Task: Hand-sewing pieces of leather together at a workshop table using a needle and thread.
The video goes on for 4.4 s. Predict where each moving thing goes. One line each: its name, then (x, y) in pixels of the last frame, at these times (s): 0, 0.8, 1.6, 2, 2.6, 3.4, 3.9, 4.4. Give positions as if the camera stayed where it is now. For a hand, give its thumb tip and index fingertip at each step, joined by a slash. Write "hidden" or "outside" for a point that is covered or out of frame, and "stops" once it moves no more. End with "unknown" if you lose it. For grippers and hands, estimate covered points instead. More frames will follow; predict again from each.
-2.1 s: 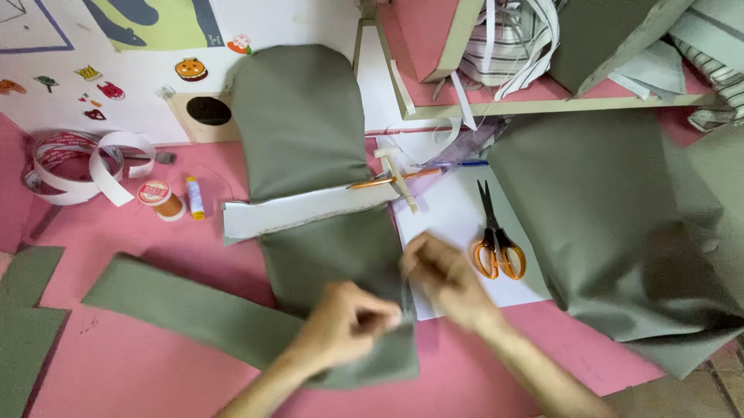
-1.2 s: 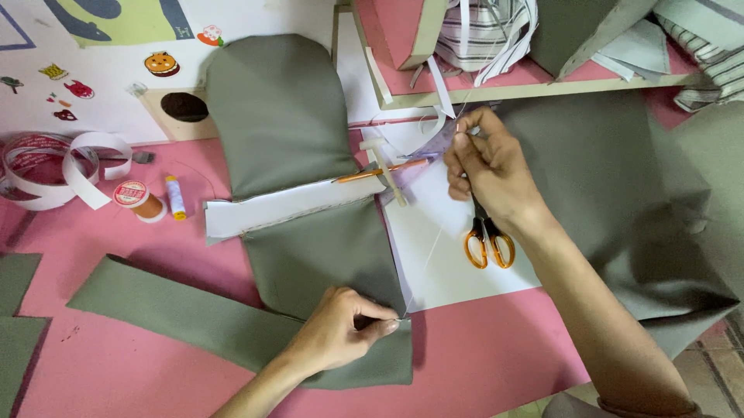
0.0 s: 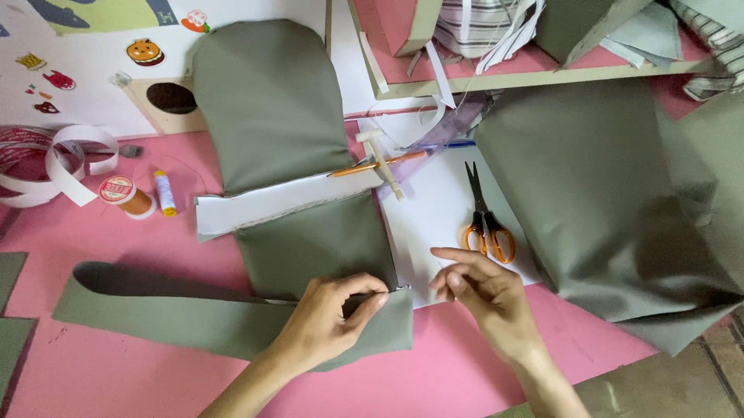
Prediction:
long gray-green leather strip: (230, 323) (236, 323) (240, 322) (245, 325) stops
sewing needle with white thread: (448, 274) (408, 315) (409, 315) (412, 320) (408, 310) (407, 310) (407, 310) (409, 316)
left hand: (382, 296)/(385, 300) (390, 311)/(396, 308) (390, 311)/(394, 314) (392, 321)/(402, 322) (400, 312)/(398, 302) (397, 312)/(399, 308) (398, 311)/(399, 308) (389, 332)/(406, 313)
right hand: (449, 279)/(433, 255) (416, 326)/(412, 318) (416, 333)/(413, 320) (421, 333)/(414, 326) (419, 329)/(414, 314) (419, 328)/(413, 313) (418, 328)/(412, 313) (417, 326)/(413, 320)

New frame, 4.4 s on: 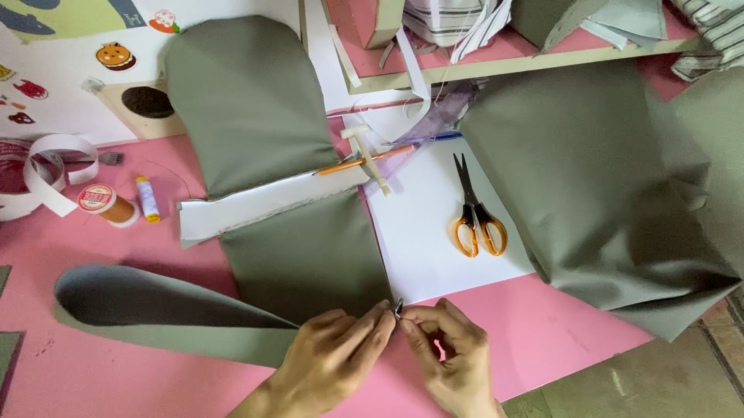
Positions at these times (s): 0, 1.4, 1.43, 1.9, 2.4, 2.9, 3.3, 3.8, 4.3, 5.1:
long gray-green leather strip: (227, 331) (218, 328) (218, 327) (214, 329) (211, 330) (208, 330) (212, 330) (232, 351) (237, 351) (215, 339)
sewing needle with white thread: (396, 315) (397, 303) (395, 304) (389, 305) (387, 306) (374, 287) (382, 293) (434, 206) (488, 142) (390, 288)
left hand: (375, 333)/(392, 313) (362, 311)/(389, 303) (361, 313)/(389, 306) (350, 309)/(383, 309) (356, 310)/(383, 304) (346, 296)/(368, 292) (361, 306)/(380, 307) (396, 330)/(399, 330) (403, 339)/(405, 342) (378, 307)/(375, 295)
right hand: (405, 324)/(400, 319) (411, 301)/(412, 307) (405, 297)/(407, 304) (397, 262)/(380, 227) (413, 266)/(396, 203) (387, 302)/(386, 317) (384, 296)/(381, 298) (445, 214)/(440, 221) (491, 143)/(488, 156) (382, 309)/(383, 303)

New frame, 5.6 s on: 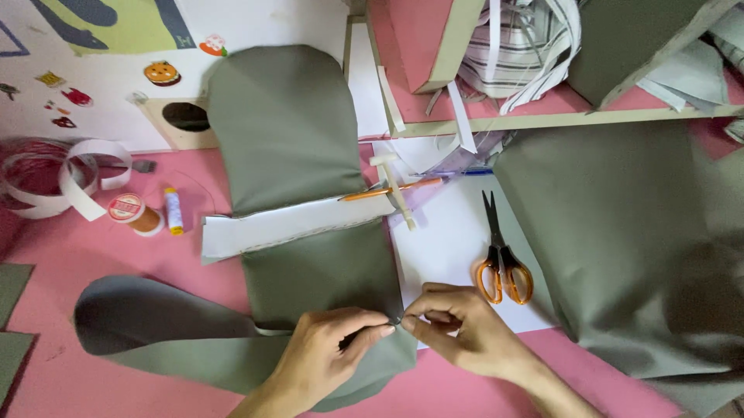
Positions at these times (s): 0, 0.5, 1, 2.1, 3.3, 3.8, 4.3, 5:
sewing needle with white thread: (406, 318) (434, 279) (401, 320) (400, 322) (392, 321) (387, 310) stops
left hand: (389, 332)/(389, 324) (383, 320)/(387, 312) (381, 317)/(386, 309) (380, 321)/(387, 309) (380, 325)/(381, 316) (377, 320)/(380, 308) (379, 318)/(386, 315) (383, 326)/(389, 324)
right hand: (405, 322)/(409, 333) (434, 291)/(423, 273) (409, 329)/(406, 333) (406, 332)/(407, 339) (401, 330)/(400, 338) (400, 327)/(406, 335) (418, 329)/(415, 327) (394, 285)/(400, 286)

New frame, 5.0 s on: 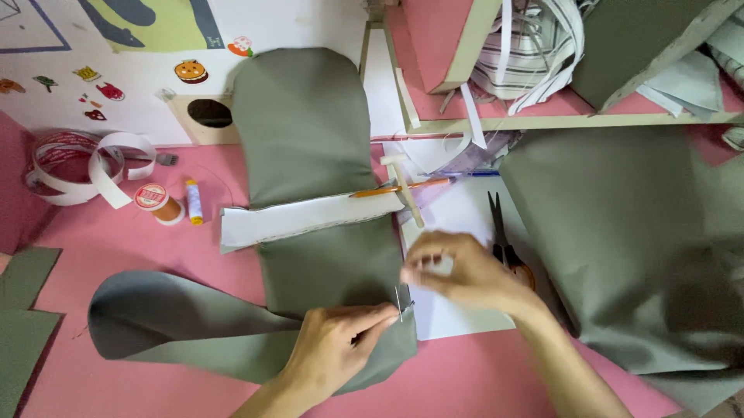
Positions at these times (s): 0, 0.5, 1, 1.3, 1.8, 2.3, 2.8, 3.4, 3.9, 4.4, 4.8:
long gray-green leather strip: (250, 337) (255, 346) (265, 347) (264, 347) (249, 341) (247, 332) (245, 332) (241, 333) (243, 332) (238, 331) (245, 330)
sewing needle with white thread: (399, 302) (421, 228) (466, 194) (468, 192) (403, 305) (431, 255) (392, 296) (386, 296) stops
left hand: (390, 317)/(396, 314) (404, 343)/(404, 343) (411, 357)/(412, 353) (411, 352)/(412, 349) (386, 326)/(385, 316) (374, 308)/(377, 308) (368, 300)/(372, 295) (366, 300)/(373, 291) (367, 300)/(372, 293) (363, 297)/(367, 295) (364, 304)/(370, 314)
right hand: (402, 277)/(407, 278) (438, 221)/(439, 230) (464, 198)/(464, 207) (468, 197)/(474, 205) (403, 321)/(403, 313) (434, 258)/(421, 257) (400, 301)/(398, 299) (399, 304)/(391, 298) (401, 301)/(391, 299) (394, 302)/(385, 299) (394, 301)/(387, 298)

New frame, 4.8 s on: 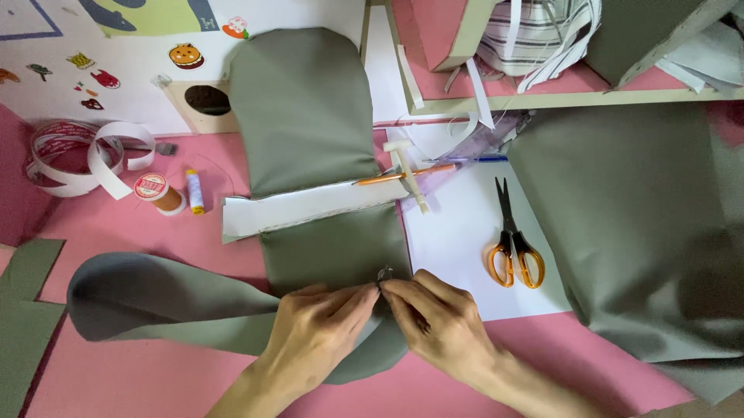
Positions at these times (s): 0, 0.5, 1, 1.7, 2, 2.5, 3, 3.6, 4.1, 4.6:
long gray-green leather strip: (238, 318) (239, 317) (234, 319) (242, 321) (243, 321) (248, 326) (249, 339) (255, 336) stops
sewing needle with white thread: (379, 282) (376, 275) (373, 267) (398, 300) (399, 300) (398, 300) (411, 246) (478, 192) (483, 193) (470, 202)
left hand: (361, 292)/(368, 302) (368, 291)/(379, 292) (365, 285)/(372, 274) (372, 302)/(394, 308) (374, 303)/(392, 307) (389, 315)/(395, 313) (396, 328)/(399, 329) (405, 340)/(403, 345) (405, 343)/(404, 347) (404, 338)/(401, 340)
right hand: (393, 289)/(385, 286) (394, 292)/(391, 298) (404, 301)/(407, 294) (413, 248)/(408, 229) (405, 287)/(402, 291) (416, 274)/(418, 282) (425, 245)/(426, 250) (475, 194)/(475, 200) (477, 193)/(481, 199) (461, 215)/(466, 212)

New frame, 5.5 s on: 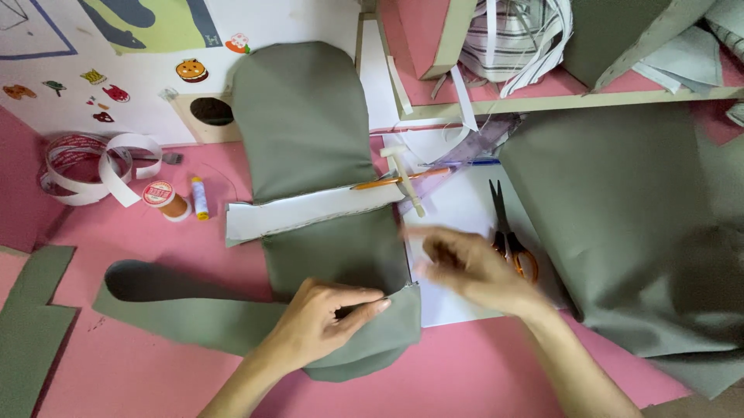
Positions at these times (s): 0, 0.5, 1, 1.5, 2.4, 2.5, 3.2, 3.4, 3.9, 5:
long gray-green leather strip: (253, 323) (252, 326) (246, 326) (236, 320) (239, 321) (239, 321) (239, 320) (238, 320) (248, 320) (251, 319)
sewing needle with white thread: (421, 265) (511, 193) (408, 282) (377, 289) (375, 292) (376, 292) (376, 293) (376, 295) (391, 314) (379, 289)
left hand: (383, 307)/(385, 301) (383, 313)/(387, 310) (373, 301)/(376, 295) (362, 289)/(364, 286) (365, 297)/(366, 294) (365, 296)/(366, 294) (365, 297)/(367, 295) (365, 300)/(367, 296) (363, 335)/(370, 333) (360, 296)/(376, 297)
right hand: (419, 267)/(401, 236) (507, 194)/(517, 193) (409, 291)/(412, 287) (381, 293)/(385, 298) (380, 296)/(382, 298) (380, 295)/(380, 298) (380, 299)/(379, 298) (380, 302)/(379, 303) (391, 321)/(402, 328) (387, 292)/(388, 302)

